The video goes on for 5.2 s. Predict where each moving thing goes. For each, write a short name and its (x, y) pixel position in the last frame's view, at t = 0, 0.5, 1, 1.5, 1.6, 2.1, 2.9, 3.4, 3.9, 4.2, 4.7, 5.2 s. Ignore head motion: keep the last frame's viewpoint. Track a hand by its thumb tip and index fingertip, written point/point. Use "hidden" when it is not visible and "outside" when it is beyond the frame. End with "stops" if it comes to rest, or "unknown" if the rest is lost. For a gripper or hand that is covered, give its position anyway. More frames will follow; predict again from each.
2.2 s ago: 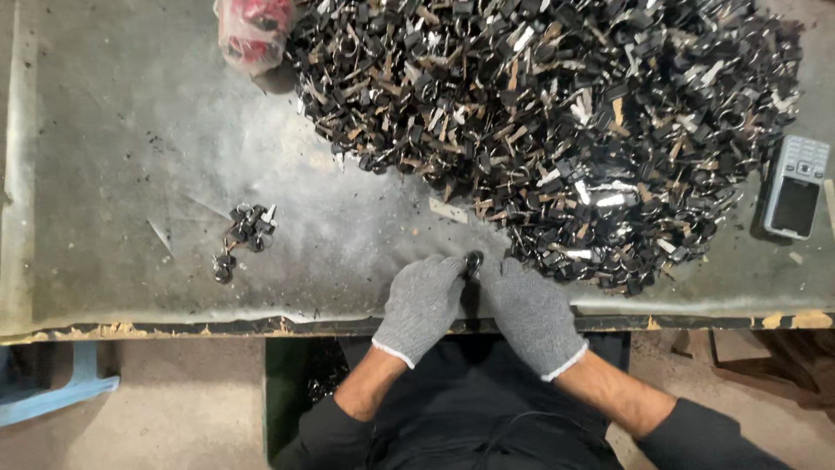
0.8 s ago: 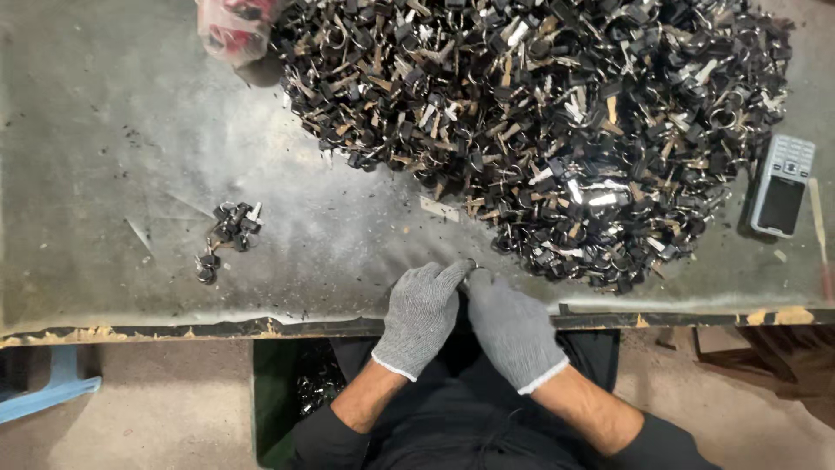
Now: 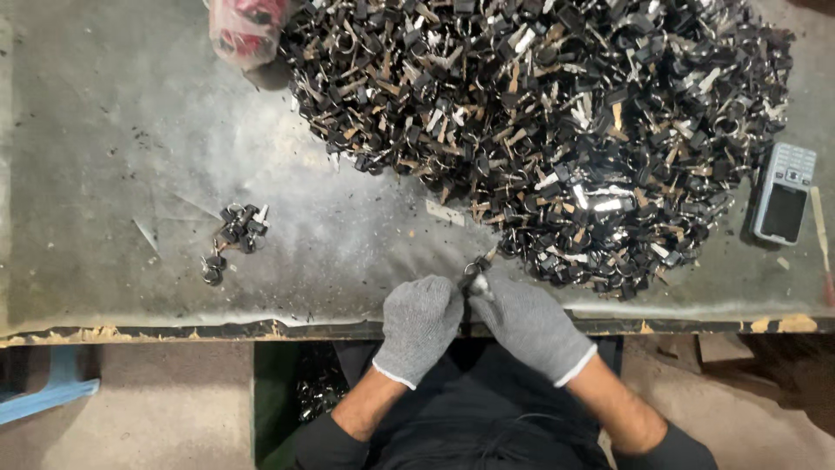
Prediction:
small hand blade with a taped grip: (479, 283) (487, 295) (493, 307) (500, 290) (485, 296) hidden hidden hidden hidden hidden (477, 280) hidden
left hand: (457, 298)/(449, 299) (458, 298)/(451, 294) (459, 310)/(451, 283) (457, 287)/(456, 266) (458, 289)/(456, 269) (450, 286)/(455, 272) (453, 286)/(455, 276) (446, 288)/(450, 262) (445, 291)/(458, 273) (447, 290)/(460, 269) (447, 292)/(452, 270) (455, 301)/(450, 299)
right hand: (465, 301)/(472, 293) (487, 306)/(499, 289) (488, 323)/(488, 276) (499, 310)/(512, 291) (486, 311)/(498, 296) (482, 292)/(483, 283) (489, 288)/(493, 278) (493, 300)/(489, 286) (487, 295)/(486, 288) (475, 293)/(480, 286) (464, 299)/(475, 243) (488, 303)/(493, 294)

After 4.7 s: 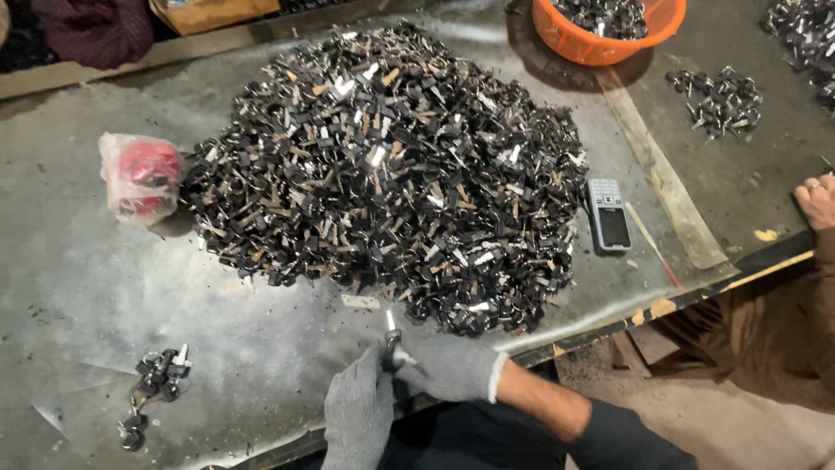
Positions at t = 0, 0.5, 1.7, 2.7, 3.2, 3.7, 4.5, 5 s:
pair of black-headed keys on a ring: (393, 341) (403, 356) (406, 355) (412, 336) (403, 342) (157, 303) stops
small hand blade with a taped grip: (402, 356) hidden hidden (433, 351) (409, 353) (455, 361) (453, 393) (463, 372)
left hand: (383, 378)/(381, 354) (392, 384)/(387, 383) (394, 380)/(387, 381) (399, 345)/(397, 334) (389, 366)/(386, 353) (429, 345)/(423, 329) (417, 404)/(425, 385) (417, 402)/(419, 378)
right hand: (394, 379)/(392, 324) (421, 375)/(424, 366) (429, 362)/(443, 356) (437, 367)/(444, 349) (423, 359)/(426, 341) (447, 362)/(447, 346) (434, 401)/(434, 388) (436, 396)/(439, 391)

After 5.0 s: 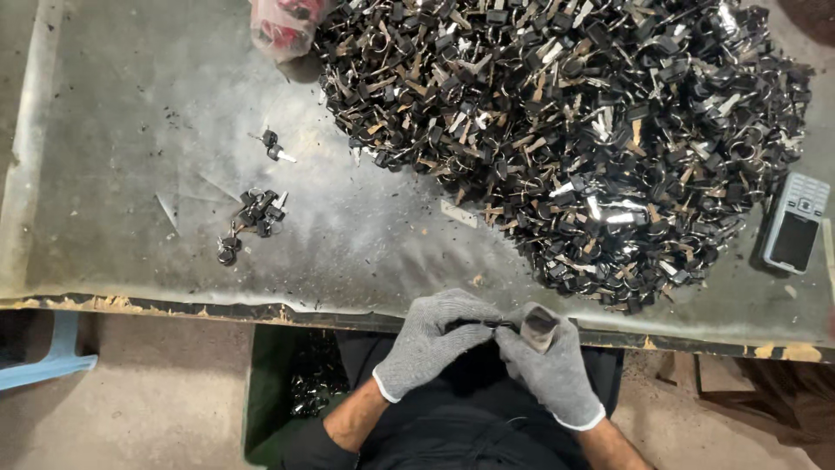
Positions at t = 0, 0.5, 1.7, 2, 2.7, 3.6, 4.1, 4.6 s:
pair of black-headed keys on a ring: (475, 322) (475, 269) (478, 277) (474, 282) (476, 272) (477, 283) (470, 281) (472, 271)
small hand blade with a taped grip: (536, 325) (490, 302) (481, 288) (479, 290) hidden (489, 293) (475, 315) (481, 292)
left hand: (489, 335)/(499, 314) (468, 293)/(449, 255) (458, 296)/(458, 289) (458, 302)/(458, 292) (455, 302)/(471, 281) (462, 304)/(453, 306) (463, 285)/(456, 270) (460, 292)/(464, 280)
right hand: (501, 336)/(504, 332) (488, 312)/(497, 284) (472, 306)/(484, 300) (486, 303)/(495, 295) (480, 307)/(490, 300) (492, 303)/(506, 274) (482, 332)/(492, 316) (479, 310)/(494, 281)

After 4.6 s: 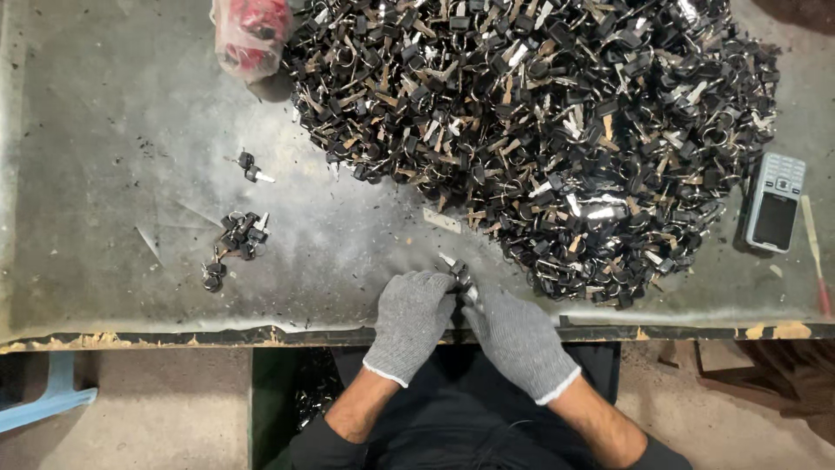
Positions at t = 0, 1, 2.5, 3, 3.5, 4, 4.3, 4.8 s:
pair of black-headed keys on a ring: (461, 275) (471, 274) (469, 288) (461, 283) (477, 279) (473, 280) (388, 264) (266, 251)
small hand blade with a taped grip: (471, 295) (479, 290) (479, 296) (478, 316) (486, 301) (478, 291) (496, 294) (487, 294)
left hand: (450, 297)/(453, 285) (446, 301)/(451, 269) (458, 309)/(450, 313) (442, 296)/(461, 260) (459, 297)/(456, 282) (449, 304)/(456, 289) (413, 288)/(406, 290) (491, 284)/(498, 256)
right hand: (471, 314)/(484, 283) (480, 302)/(493, 286) (466, 312)/(477, 305) (483, 333)/(489, 310) (487, 315)/(500, 296) (483, 297)/(496, 255) (484, 308)/(494, 267) (493, 328)/(503, 318)

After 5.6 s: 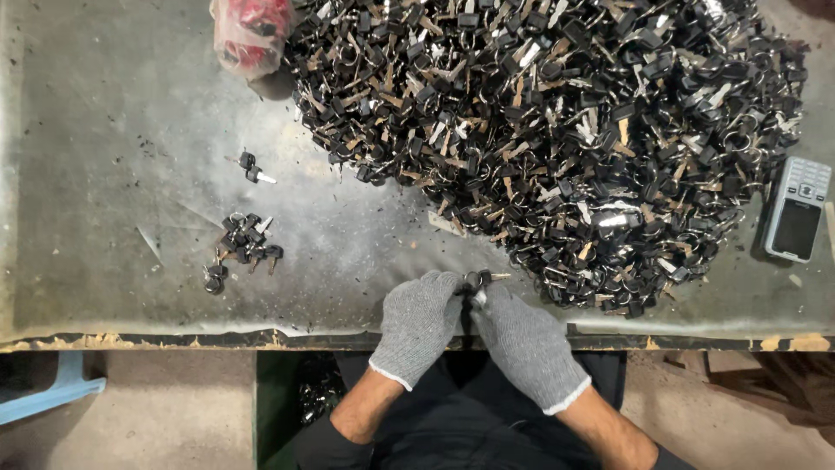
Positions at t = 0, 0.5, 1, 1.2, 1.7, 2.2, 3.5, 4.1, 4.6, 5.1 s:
pair of black-headed keys on a ring: (476, 281) (478, 274) (471, 271) (471, 276) (474, 271) (477, 279) (479, 278) (470, 274) (474, 274) (472, 263)
left hand: (455, 300)/(456, 286) (454, 298)/(461, 279) (451, 299)/(461, 285) (457, 301)/(459, 284) (452, 305)/(464, 278) (459, 308)/(454, 304) (466, 295)/(468, 274) (449, 293)/(450, 283) (448, 297)/(454, 283) (447, 300)/(461, 274)
right hand: (475, 313)/(494, 306) (492, 296)/(496, 294) (472, 304)/(479, 288) (484, 312)/(492, 276) (475, 318)/(488, 305) (491, 309)/(495, 298) (484, 321)/(497, 300) (478, 306)/(488, 281) (479, 304)/(495, 292) (482, 300)/(488, 290)

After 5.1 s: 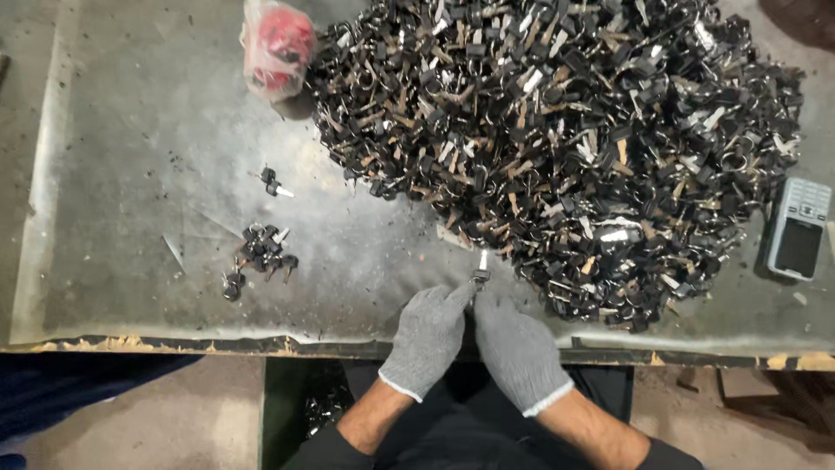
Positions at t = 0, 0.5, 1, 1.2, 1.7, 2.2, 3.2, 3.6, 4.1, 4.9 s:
pair of black-headed keys on a ring: (480, 278) (481, 287) (476, 279) (337, 282) (252, 295) stops
pair of black-headed keys on a ring: hidden hidden hidden hidden (469, 271) (482, 287) (480, 291) (480, 293) (479, 289) (483, 299)
small hand blade with a taped grip: (484, 302) (485, 299) (487, 297) (487, 297) (485, 321) (485, 308) (488, 307) hidden hidden (482, 318)
left hand: (455, 314)/(470, 288) (464, 314)/(457, 313) (456, 307)/(446, 314) (452, 259)/(442, 236) (456, 287)/(458, 266) (464, 309)/(462, 295) (468, 306)/(467, 279) (464, 311)/(468, 305) (456, 314)/(468, 285) (465, 323)/(464, 320)
right hand: (490, 314)/(497, 305) (498, 327)/(502, 316) (491, 317)/(498, 266) (494, 318)/(497, 267) (484, 335)/(491, 290) (481, 320)/(493, 296) (492, 317)/(507, 309) (501, 313)/(501, 301) (497, 323)/(502, 310) (495, 327)/(503, 314)

